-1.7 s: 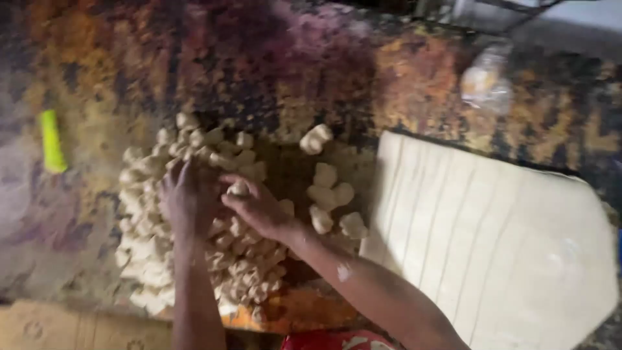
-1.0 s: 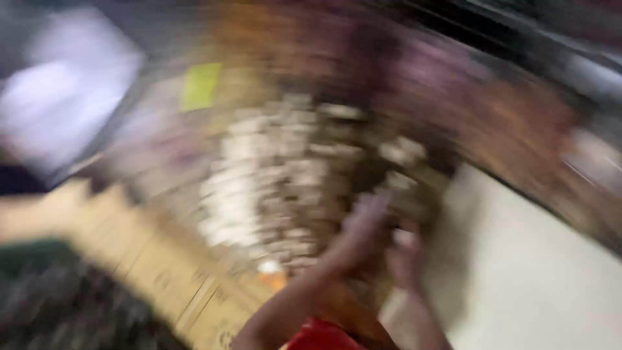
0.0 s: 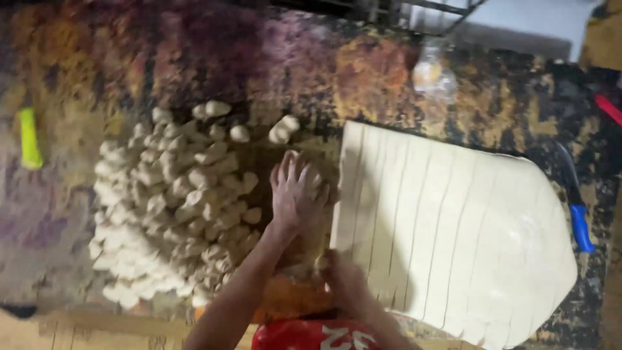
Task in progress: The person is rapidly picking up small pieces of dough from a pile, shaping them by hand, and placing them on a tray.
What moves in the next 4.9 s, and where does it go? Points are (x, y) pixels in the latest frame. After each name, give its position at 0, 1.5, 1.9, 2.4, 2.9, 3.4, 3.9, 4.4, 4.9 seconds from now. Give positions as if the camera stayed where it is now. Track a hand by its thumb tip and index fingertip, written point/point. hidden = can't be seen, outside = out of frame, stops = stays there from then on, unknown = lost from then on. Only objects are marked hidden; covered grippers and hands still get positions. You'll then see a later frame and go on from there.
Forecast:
long dough strip: (343, 190) outside outside outside outside outside outside outside outside
left hand: (316, 190)/(314, 163) outside outside outside (345, 321)/(339, 331) outside outside outside/(328, 333) outside/(368, 349)
right hand: (323, 274)/(325, 262) (405, 341)/(393, 327) outside outside/(355, 341) outside outside outside/(364, 334) outside/(359, 343) outside/(367, 329)

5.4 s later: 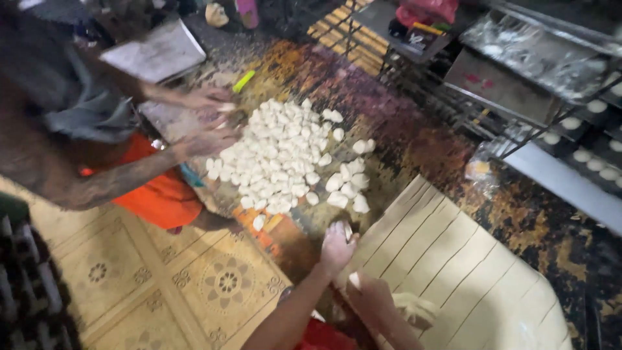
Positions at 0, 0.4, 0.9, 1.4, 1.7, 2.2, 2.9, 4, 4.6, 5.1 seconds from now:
long dough strip: (410, 305) (410, 320) (417, 316) (390, 302) (374, 294) (374, 286) (373, 282) (362, 277) (370, 279) hidden
left hand: (358, 236)/(347, 231) (359, 284)/(366, 271) (383, 277)/(373, 279) (363, 253)/(358, 230) (365, 278)/(373, 272) (378, 286)/(377, 275) (374, 270)/(367, 279) (358, 282)/(371, 272) (377, 277)/(372, 285) (365, 239)/(357, 231)
right hand: (353, 279)/(363, 278) (369, 298)/(368, 283) (370, 293)/(374, 282) (363, 262)/(370, 246) (372, 295)/(379, 281) (363, 296)/(373, 277) (366, 289)/(367, 277) (355, 291)/(360, 273) (364, 301)/(373, 274) (351, 299)/(349, 292)

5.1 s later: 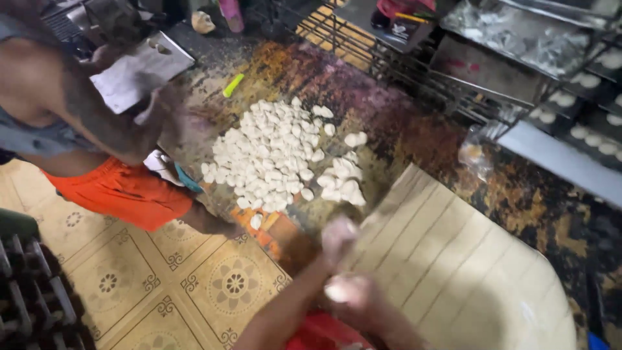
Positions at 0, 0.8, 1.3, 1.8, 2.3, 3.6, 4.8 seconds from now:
long dough strip: (377, 216) (377, 216) (374, 225) (367, 209) (305, 245) (415, 286) (416, 284)
small dough piece: hidden hidden hidden hidden hidden (327, 235) (324, 207)
left hand: (356, 230)/(348, 223) (370, 246)/(367, 245) (415, 166)/(409, 165) (359, 184)/(358, 183) (268, 238)/(265, 232) (341, 246)/(321, 226) (342, 253)/(341, 260)
right hand: (343, 288)/(342, 282) (411, 282)/(414, 278) (400, 267)/(405, 270) (378, 249)/(399, 246) (331, 247)/(333, 244) (333, 300)/(335, 296) (343, 301)/(343, 307)

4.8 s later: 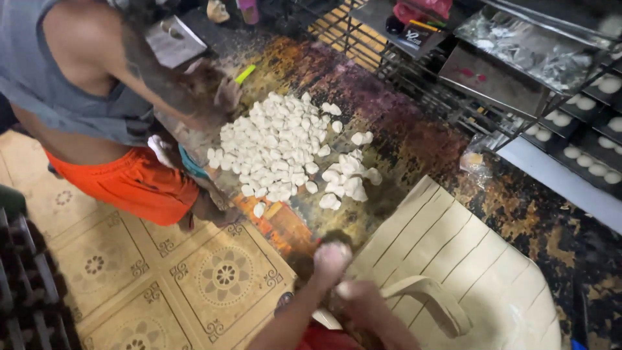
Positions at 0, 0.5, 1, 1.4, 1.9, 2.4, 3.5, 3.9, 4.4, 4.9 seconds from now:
long dough strip: (413, 286) (419, 297) (423, 300) (422, 320) (420, 317) (417, 317) (397, 321) (370, 284) (374, 285) (371, 279)
small dough piece: (340, 252) (346, 212) stops
left hand: (342, 250)/(341, 256) (352, 284)/(359, 272) (364, 271)/(356, 281) (361, 242)/(344, 206) (361, 287)/(364, 280) (360, 267)/(353, 276) (374, 274)/(373, 273) (371, 238)/(362, 232) (368, 280)/(369, 272) (374, 274)/(365, 283)
right hand: (341, 295)/(341, 302) (354, 298)/(358, 294) (359, 289)/(363, 286) (361, 271)/(364, 258) (358, 293)/(360, 292) (353, 294)/(357, 293) (362, 294)/(368, 272) (368, 286)/(371, 287) (375, 293)/(377, 280) (360, 297)/(372, 284)

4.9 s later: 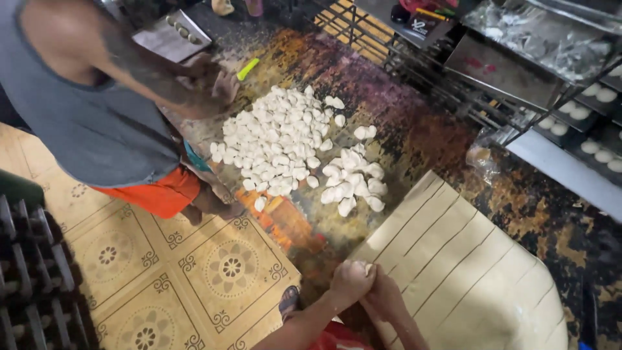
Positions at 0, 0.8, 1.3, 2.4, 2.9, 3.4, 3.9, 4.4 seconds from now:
long dough strip: (397, 222) (397, 222) (397, 222) (397, 222) (383, 232) (400, 208) (328, 239) (357, 281)
left hand: (373, 268)/(364, 276) (369, 278)/(374, 275) (371, 277)/(372, 269) (366, 261)/(369, 255) (426, 191)/(427, 176) (411, 178)/(412, 168) (289, 230)/(286, 209) (307, 273)/(307, 260)
right hand: (358, 290)/(370, 277) (363, 289)/(360, 268) (367, 290)/(365, 272) (395, 295)/(398, 281) (374, 263)/(382, 248) (353, 244)/(363, 245) (351, 243)/(362, 242) (404, 284)/(400, 281)

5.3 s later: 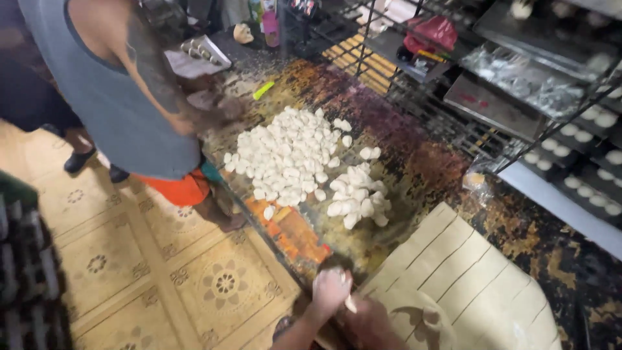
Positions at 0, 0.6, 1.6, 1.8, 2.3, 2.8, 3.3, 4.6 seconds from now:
long dough strip: (403, 303) (421, 308) (427, 325) (425, 328) (424, 329) (426, 342) (429, 339) (391, 307)
left hand: (348, 273)/(342, 280) (360, 308)/(365, 304) (353, 282)/(344, 254) (357, 309)/(363, 304) (361, 308)/(364, 307) (367, 266)/(347, 243) (383, 319)/(380, 310) (391, 314)/(391, 303)
right hand: (340, 310)/(349, 312) (354, 324)/(353, 299) (355, 284)/(360, 272) (351, 314)/(352, 299) (363, 329)/(368, 307) (367, 304)/(372, 299) (380, 327)/(374, 319) (381, 323)/(389, 316)

